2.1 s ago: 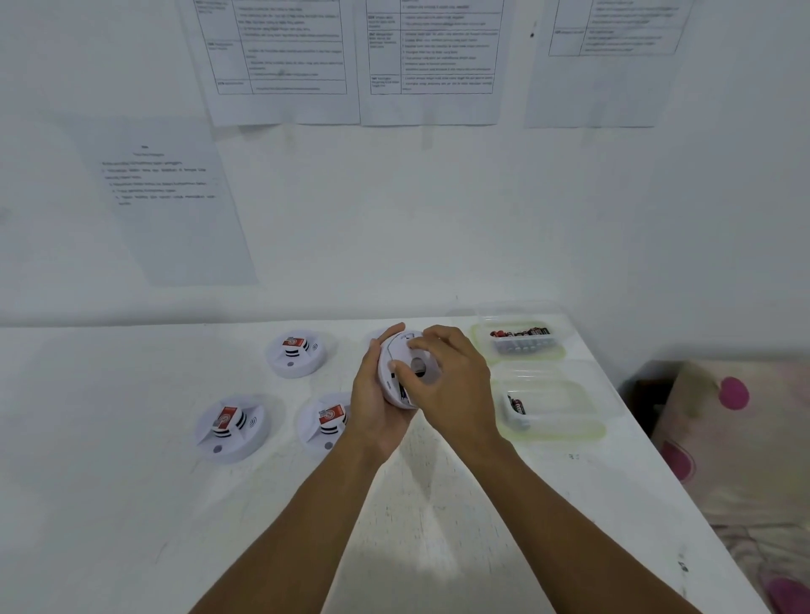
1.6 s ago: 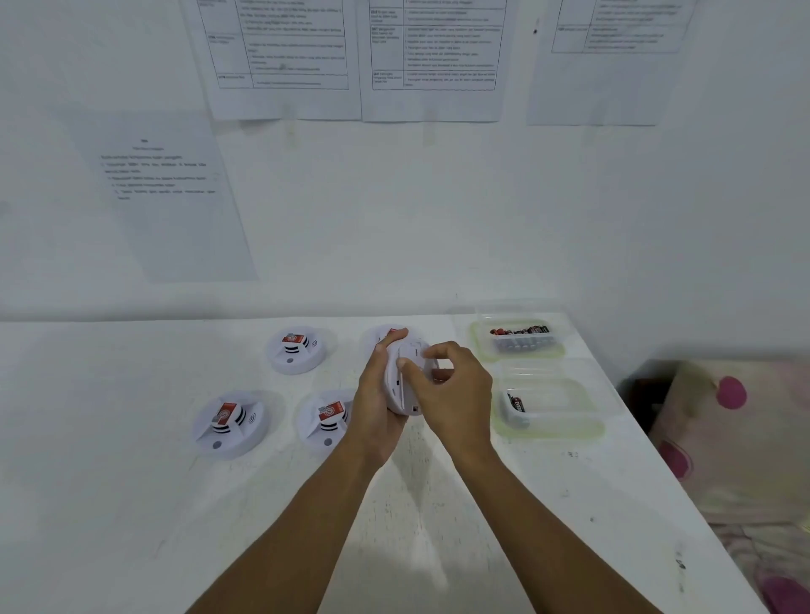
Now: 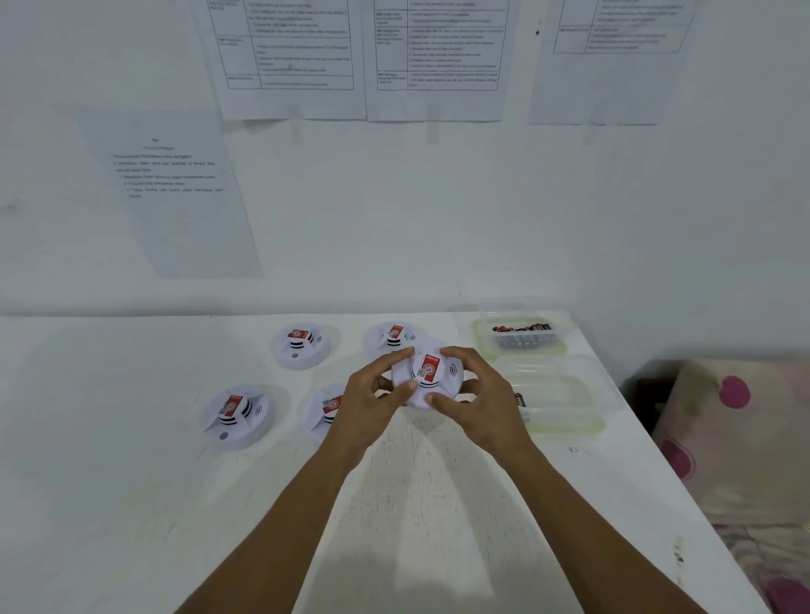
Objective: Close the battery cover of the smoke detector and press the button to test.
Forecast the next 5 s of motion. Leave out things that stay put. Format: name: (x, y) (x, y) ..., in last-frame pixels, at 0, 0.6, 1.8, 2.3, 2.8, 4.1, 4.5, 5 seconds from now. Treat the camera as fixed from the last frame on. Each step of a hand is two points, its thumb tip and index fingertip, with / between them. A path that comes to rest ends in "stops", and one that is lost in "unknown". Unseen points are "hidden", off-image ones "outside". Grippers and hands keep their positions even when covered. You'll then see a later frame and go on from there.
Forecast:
white round smoke detector: (427, 376) (429, 383) (429, 422) stops
left hand: (415, 376)/(412, 347) (417, 382)/(415, 353) (415, 427)/(415, 398) stops
right hand: (424, 392)/(440, 352) (426, 399)/(442, 358) (445, 429)/(444, 403) stops

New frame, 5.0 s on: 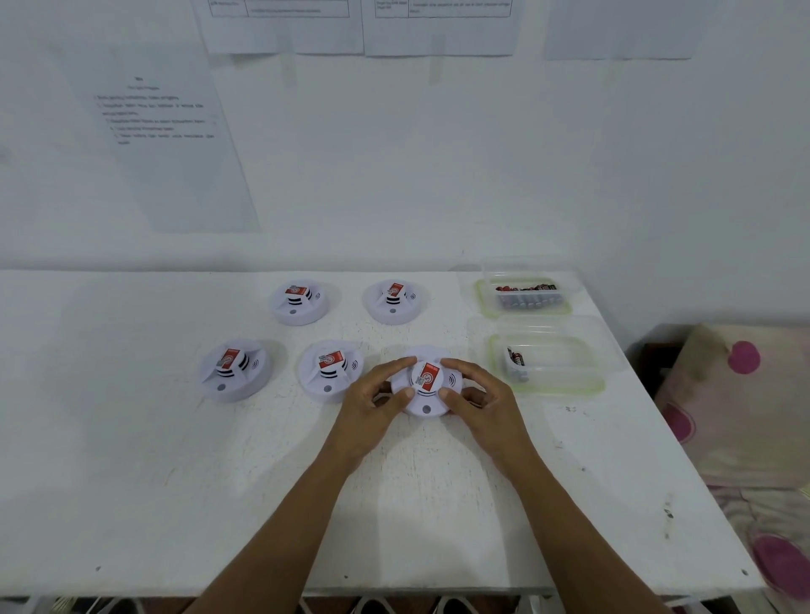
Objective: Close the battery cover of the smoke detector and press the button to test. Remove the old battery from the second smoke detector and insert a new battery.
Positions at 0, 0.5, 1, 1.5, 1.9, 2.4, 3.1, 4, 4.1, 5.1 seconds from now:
white round smoke detector: (425, 384) (429, 380) (431, 369) (423, 369) (439, 373) stops
white round smoke detector: (330, 370) (330, 370) (330, 370) (335, 360) (319, 347) (308, 350) (281, 324) (297, 313) (301, 314) (460, 310)
white plastic cover plate: hidden hidden hidden hidden (343, 347) (338, 348) (354, 369) (344, 378) stops
black AA battery: hidden hidden hidden hidden hidden hidden (294, 334) (311, 324) (314, 325) (533, 329)
red AA battery: hidden hidden hidden hidden hidden hidden (304, 343) (328, 333) (333, 334) (464, 332)
left hand: (411, 387)/(412, 359) (417, 386)/(416, 356) (416, 366)/(416, 343) (363, 364)/(361, 341) (308, 310)/(332, 303) (311, 312)/(333, 310) (256, 294)/(286, 288) (286, 282)/(310, 273) (294, 283)/(315, 274) (438, 280)/(452, 270)
right hand: (442, 389)/(445, 362) (438, 395)/(444, 361) (440, 369)/(443, 352) (407, 355)/(395, 342) (321, 365)/(331, 334) (306, 370)/(323, 329) (360, 336)/(345, 341) (300, 335)/(314, 314) (299, 336)/(321, 319) (530, 316)/(531, 313)

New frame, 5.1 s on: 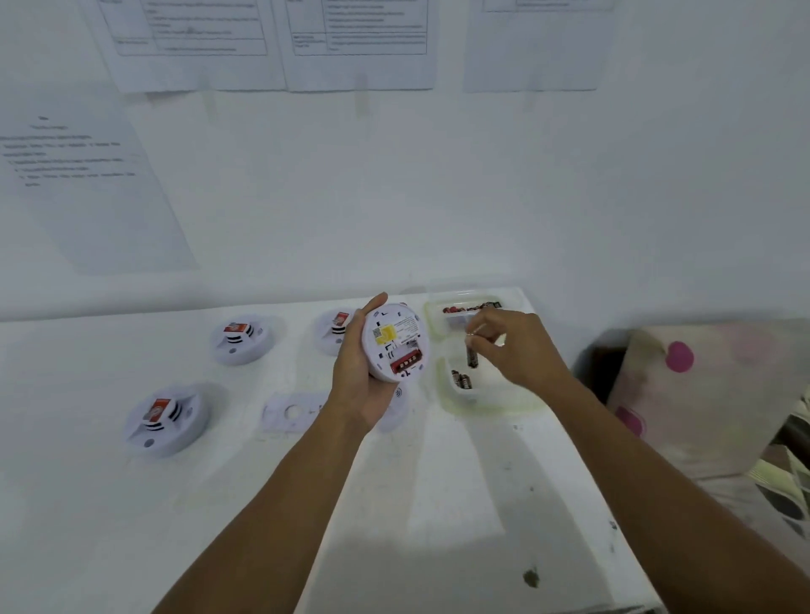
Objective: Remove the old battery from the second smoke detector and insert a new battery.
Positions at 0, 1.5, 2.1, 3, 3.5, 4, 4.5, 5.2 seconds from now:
white round smoke detector: (395, 342) (410, 318) (415, 322) (414, 301) (400, 302) (406, 299) (382, 301) (378, 296)
black AA battery: (472, 353) hidden (477, 380) stops
red AA battery: (406, 361) (423, 336) (487, 358) (485, 380) stops
red AA battery: hidden hidden hidden hidden hidden (438, 283) (396, 317) (389, 311)
left hand: (372, 312)/(389, 300) (385, 293)/(404, 280) (396, 293)/(411, 282) (392, 273)/(410, 265) (377, 281)/(394, 270) (381, 276)/(400, 264) (351, 279)/(374, 266) (355, 271)/(372, 262)
right hand: (469, 340)/(469, 337) (439, 327)/(440, 336) (486, 349)/(484, 344) (465, 302)/(462, 297) (438, 315)/(438, 306) (443, 281)/(448, 273) (411, 324)/(406, 312) (452, 308)/(450, 297)

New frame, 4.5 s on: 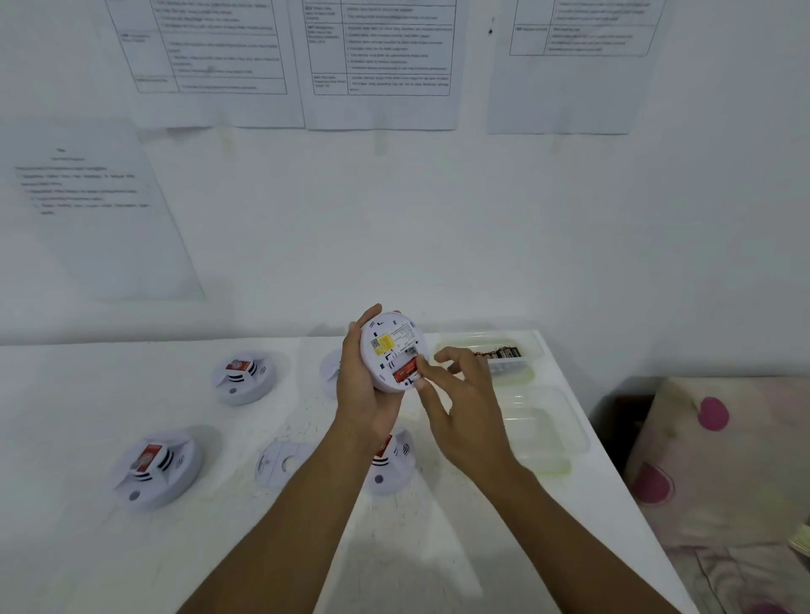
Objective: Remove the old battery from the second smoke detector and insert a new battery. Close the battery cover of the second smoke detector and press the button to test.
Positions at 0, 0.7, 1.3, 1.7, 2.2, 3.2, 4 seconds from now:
white round smoke detector: (392, 351) (388, 344) (391, 346) (395, 362) (317, 394) (201, 409) (285, 414)
white plastic cover plate: (285, 465) (285, 465) (285, 465) (285, 465) (295, 452) (319, 424) (289, 413)
red AA battery: (406, 370) (400, 361) (403, 363) (404, 383) (328, 417) (212, 432) hidden
dark AA battery: hidden hidden (464, 340) (406, 368) (330, 402) (209, 421) hidden
left hand: (360, 326)/(385, 312) (365, 318)/(384, 307) (365, 321)/(386, 309) (373, 330)/(392, 318) (293, 362)/(314, 348) (166, 379)/(203, 365) (251, 380)/(288, 368)
right hand: (423, 380)/(417, 364) (467, 354)/(465, 342) (462, 329)/(455, 325) (412, 369)/(412, 363) (307, 413)/(361, 371) (297, 414)/(309, 389) (262, 412)/(280, 393)

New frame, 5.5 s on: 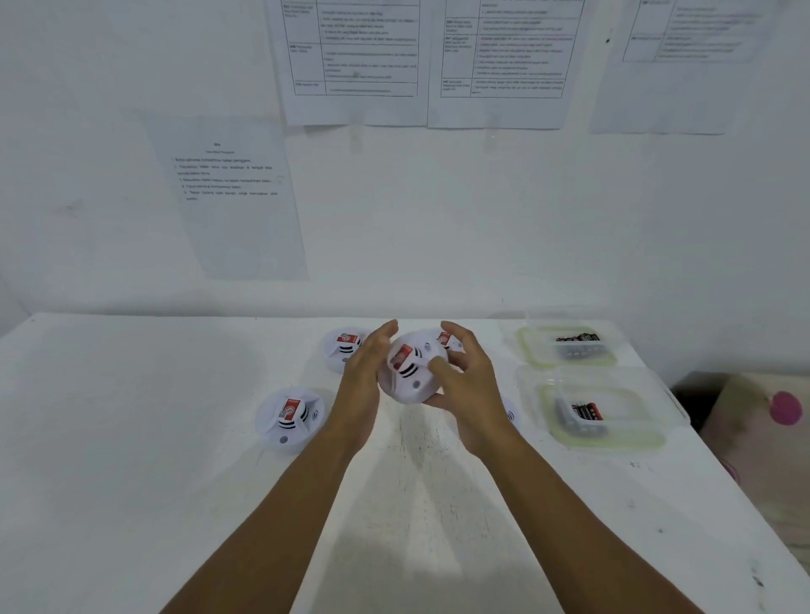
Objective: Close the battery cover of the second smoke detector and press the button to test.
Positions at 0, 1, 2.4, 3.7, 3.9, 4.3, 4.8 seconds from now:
white round smoke detector: (413, 367) (396, 390) (395, 400) stops
left hand: (391, 332)/(399, 324) (386, 394)/(380, 363) (382, 401)/(383, 372) (383, 401)/(382, 371) (383, 403)/(383, 373) (383, 411)/(381, 377) (384, 412)/(380, 377)
right hand: (428, 358)/(440, 324) (392, 405)/(411, 367) (412, 404)/(415, 376) (409, 403)/(412, 375) (408, 407)/(411, 376) (405, 413)/(410, 379) (403, 412)/(410, 379)

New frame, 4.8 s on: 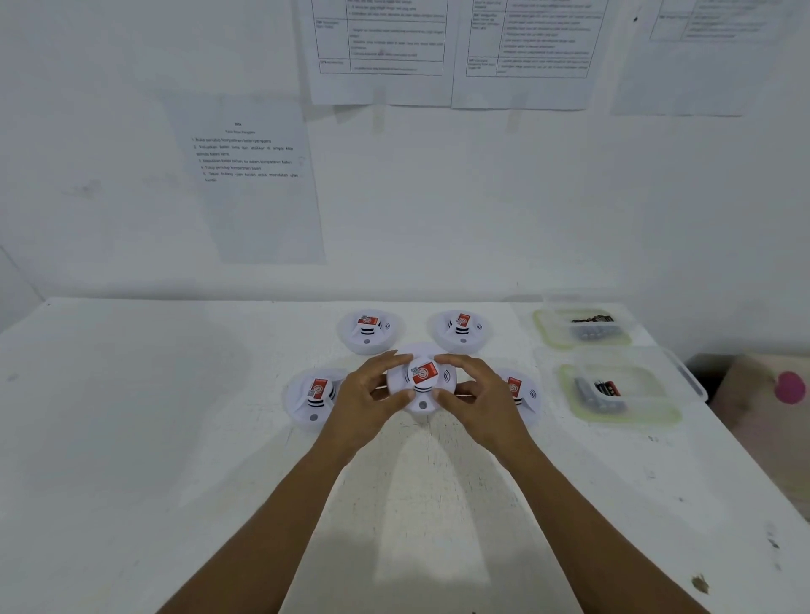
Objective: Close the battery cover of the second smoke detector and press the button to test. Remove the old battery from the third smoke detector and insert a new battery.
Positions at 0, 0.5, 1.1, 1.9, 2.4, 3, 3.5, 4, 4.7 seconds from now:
white round smoke detector: (423, 380) (419, 394) (415, 398) (414, 390) (419, 389) (419, 389) (419, 389) (419, 389) hidden
white round smoke detector: (315, 398) (315, 398) (315, 398) (323, 392) (341, 374) (312, 372) (327, 362) (346, 360) (349, 365)
white plastic cover plate: hidden hidden hidden hidden (355, 373) (331, 369) (342, 361) (358, 359) (361, 366)
left hand: (414, 389)/(409, 355) (408, 403)/(405, 370) (409, 403)/(402, 374) (353, 415)/(347, 385) (329, 340)/(360, 339) (306, 338)/(331, 326) (321, 329)/(344, 322) (342, 329)/(361, 322) (343, 337)/(361, 334)
right hand: (431, 389)/(438, 357) (430, 402)/(434, 372) (428, 406)/(428, 381) (428, 395)/(431, 375) (344, 392)/(351, 363) (318, 391)/(330, 358) (328, 390)/(350, 358) (341, 375)/(363, 339) (345, 384)/(365, 346)

